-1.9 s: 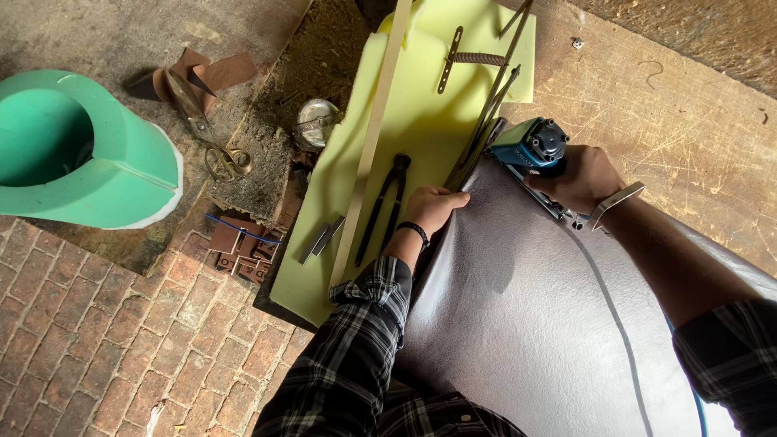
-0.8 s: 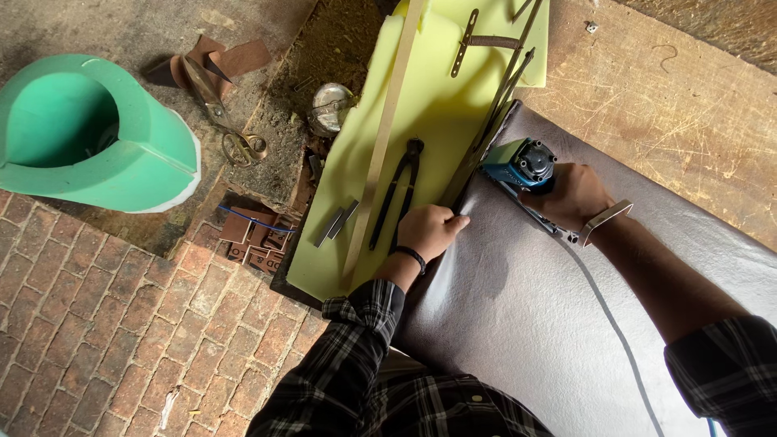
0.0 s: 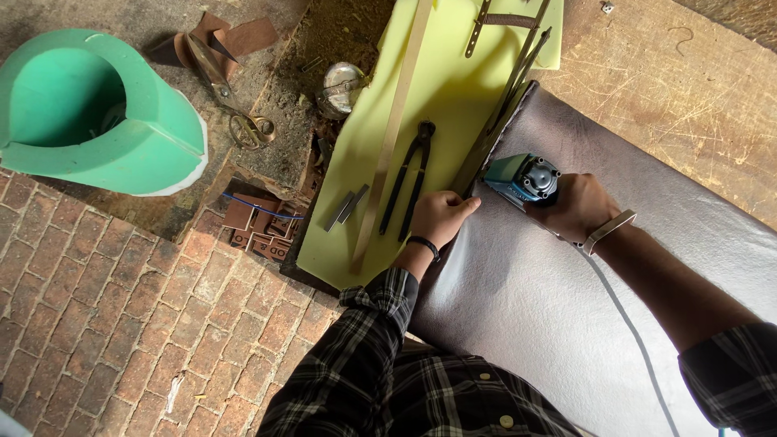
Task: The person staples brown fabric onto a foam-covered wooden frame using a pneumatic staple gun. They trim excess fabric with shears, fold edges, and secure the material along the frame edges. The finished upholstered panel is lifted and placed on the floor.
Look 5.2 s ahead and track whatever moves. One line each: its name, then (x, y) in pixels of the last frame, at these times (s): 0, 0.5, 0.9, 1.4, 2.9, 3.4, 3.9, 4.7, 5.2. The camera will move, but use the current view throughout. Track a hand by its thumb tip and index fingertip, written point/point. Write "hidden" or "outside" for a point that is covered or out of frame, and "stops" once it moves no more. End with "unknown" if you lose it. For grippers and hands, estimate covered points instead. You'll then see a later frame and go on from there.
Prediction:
blue pneumatic staple gun: (526, 182) (521, 187) (520, 206) (503, 216) (486, 251) (486, 254) (482, 264) (470, 286) (468, 293)
brown leather upholstery fabric: (571, 291) (569, 288) (575, 293) (574, 297) (588, 260) (582, 256) (574, 261) (574, 261) (569, 268)
left hand: (477, 202)/(463, 215) (458, 225)/(450, 238) (459, 225)/(449, 243) (457, 264)/(435, 270) (444, 251)/(436, 261) (434, 274)/(432, 282) (429, 284)/(418, 283) (425, 285)/(414, 277) (426, 299)/(411, 278)
right hand: (526, 210)/(542, 207) (522, 219)/(544, 216) (520, 233)/(535, 228) (505, 247)/(523, 243) (491, 277)/(502, 264) (491, 284)/(503, 273) (485, 294)/(499, 285) (478, 311)/(485, 292) (475, 320)/(483, 303)

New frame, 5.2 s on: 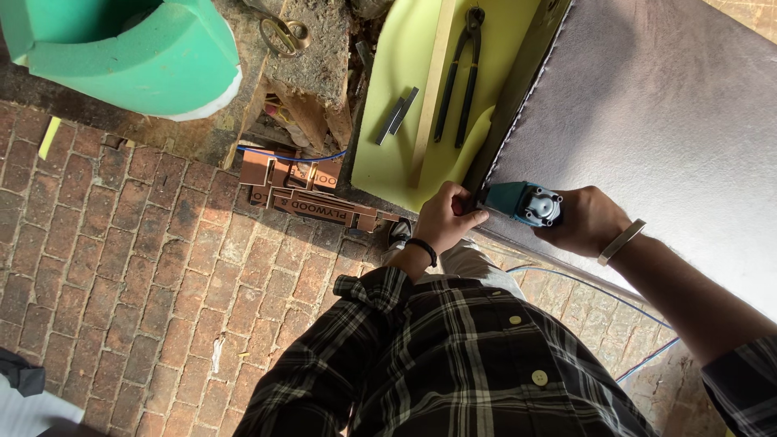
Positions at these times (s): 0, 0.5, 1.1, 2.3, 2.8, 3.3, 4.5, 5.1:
blue pneumatic staple gun: (527, 204) (521, 209) (518, 224) (688, 268) outside outside outside outside
brown leather upholstery fabric: (649, 152) (646, 154) (643, 155) (643, 155) outside (742, 215) outside outside
left hand: (482, 216)/(462, 198) (475, 214)/(466, 201) (431, 200)/(435, 195) (554, 151)/(557, 147) (771, 67)/outside (771, 95)/(720, 95) (763, 107)/(733, 106) outside/(748, 102)
right hand: (538, 229)/(544, 213) (536, 237)/(548, 228) (534, 250)/(544, 244) (663, 288)/(674, 289) outside outside outside outside

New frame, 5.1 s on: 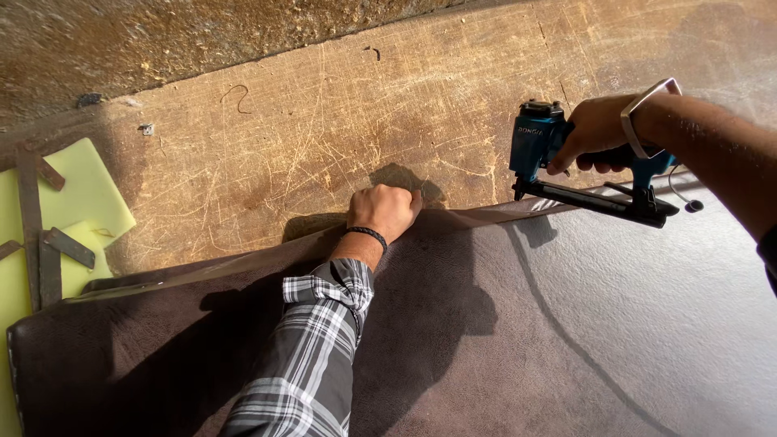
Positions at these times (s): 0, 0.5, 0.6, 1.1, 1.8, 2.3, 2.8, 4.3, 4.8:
blue pneumatic staple gun: (559, 155) (534, 167) (528, 167) (513, 169) (591, 199) (530, 307) (509, 326) (416, 101) (496, 270)
brown leather upholstery fabric: (474, 328) (469, 325) (466, 325) (461, 331) (473, 322) (560, 350) stops
left hand: (417, 194)/(397, 215) (417, 221)/(393, 239) (418, 220)/(396, 237) (422, 224)/(404, 228) (414, 211)/(395, 220) (485, 352)/(451, 287) (384, 290)/(425, 289) (395, 341)/(394, 335) (420, 307)/(400, 290)
right hand: (552, 175)/(571, 173) (527, 179)/(546, 185) (516, 182)/(535, 188) (504, 184)/(528, 189) (567, 210)/(575, 210) (528, 308)/(497, 296) (504, 330)/(499, 326) (399, 118)/(419, 121) (516, 275)/(461, 264)

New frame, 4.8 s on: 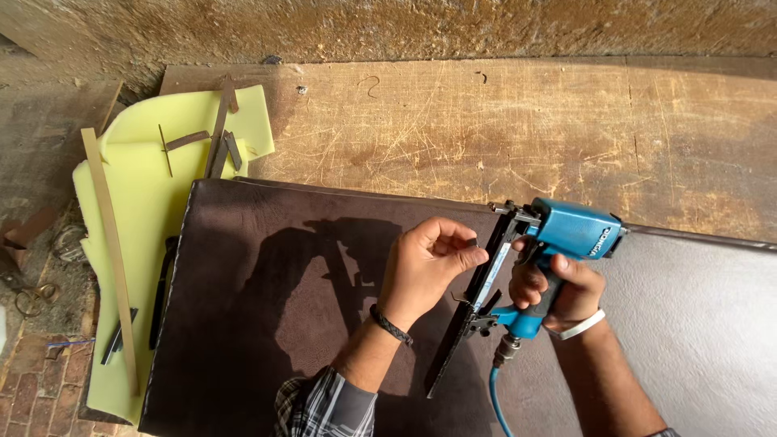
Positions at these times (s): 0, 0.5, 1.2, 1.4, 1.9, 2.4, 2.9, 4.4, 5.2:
blue pneumatic staple gun: (546, 252) (547, 314) (533, 319) (537, 317) (539, 312) (510, 275) (562, 182) (481, 179) (440, 179)
brown leather upholstery fabric: (510, 334) (510, 334) (510, 334) (510, 334) (510, 334) (510, 334) (490, 330) (460, 306) (424, 291)
left hand: (479, 252)/(467, 238) (522, 333)/(517, 306) (442, 298)/(441, 270) (444, 378)/(460, 365) (422, 321)/(441, 321) (443, 264)/(467, 306) (446, 192)/(422, 208) (431, 208)/(413, 215) (364, 203)/(345, 210)
right hand: (562, 256)/(518, 243) (575, 321)/(534, 306) (562, 326)/(524, 315) (559, 318)/(521, 300) (558, 310)/(523, 287) (509, 283)/(493, 289) (554, 202)/(568, 197) (469, 183)/(483, 199) (426, 182)/(438, 199)

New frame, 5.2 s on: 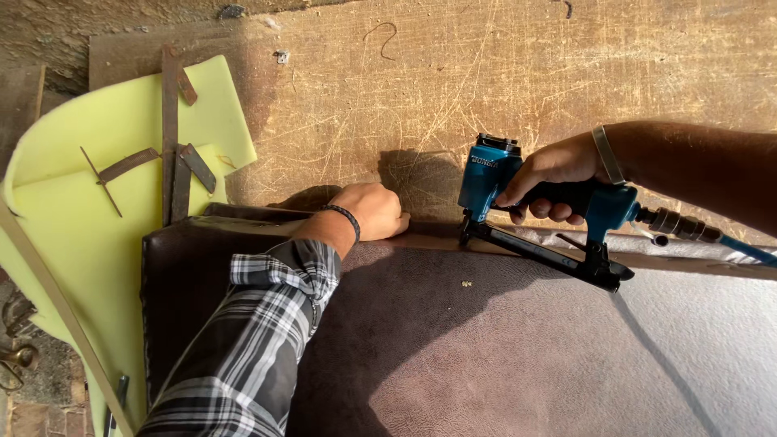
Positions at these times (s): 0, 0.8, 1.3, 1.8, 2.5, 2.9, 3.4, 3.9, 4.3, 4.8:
blue pneumatic staple gun: (520, 194) (428, 180) (385, 178) (339, 171) (290, 177) (264, 171) (390, 169) outside outside outside
brown leather upholstery fabric: (498, 346) (472, 343) (452, 338) (438, 334) (425, 333) (416, 332) (477, 314) (602, 275) stops
left hand: (403, 218)/(379, 227) (324, 225)/(326, 214) (325, 221)/(316, 216) (231, 179)/(237, 172) (206, 188)/(205, 179) (199, 196)/(197, 186) (217, 174)/(214, 175) (396, 414)/(407, 386) outside outside
right hand: (499, 203)/(515, 222) (416, 186)/(432, 208) (369, 188)/(391, 204) (322, 185)/(344, 200) (268, 184)/(291, 201) (244, 183)/(272, 197) (379, 158)/(386, 177) outside outside outside

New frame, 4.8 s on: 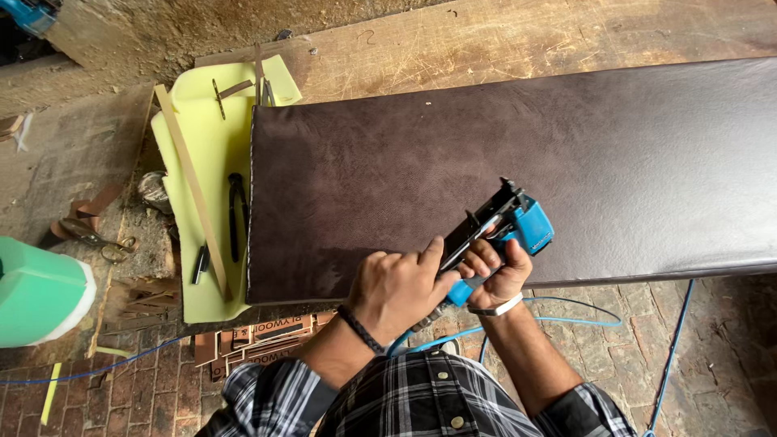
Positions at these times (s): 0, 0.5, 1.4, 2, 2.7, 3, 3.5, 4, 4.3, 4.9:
blue pneumatic staple gun: (500, 237) (293, 236) (256, 260) (313, 264) (550, 298) (636, 270) (750, 228) outside outside outside
strip of metal staples: (199, 265) (199, 265) (214, 255) (265, 262) hidden hidden hidden hidden hidden hidden
left hand: (454, 283)/(438, 240) (213, 252)/(239, 241) (211, 278)/(215, 275) (255, 255)/(261, 243) (432, 277)/(443, 278) (486, 234)/(502, 249) (621, 247)/(628, 221) (722, 196)/(719, 191) (766, 182)/(754, 179) outside
right hand: (517, 244)/(490, 235) (290, 251)/(289, 243) (237, 272)/(251, 257) (307, 274)/(305, 253) (559, 311)/(541, 282) (642, 274)/(617, 247) (766, 250)/(738, 244) outside outside outside

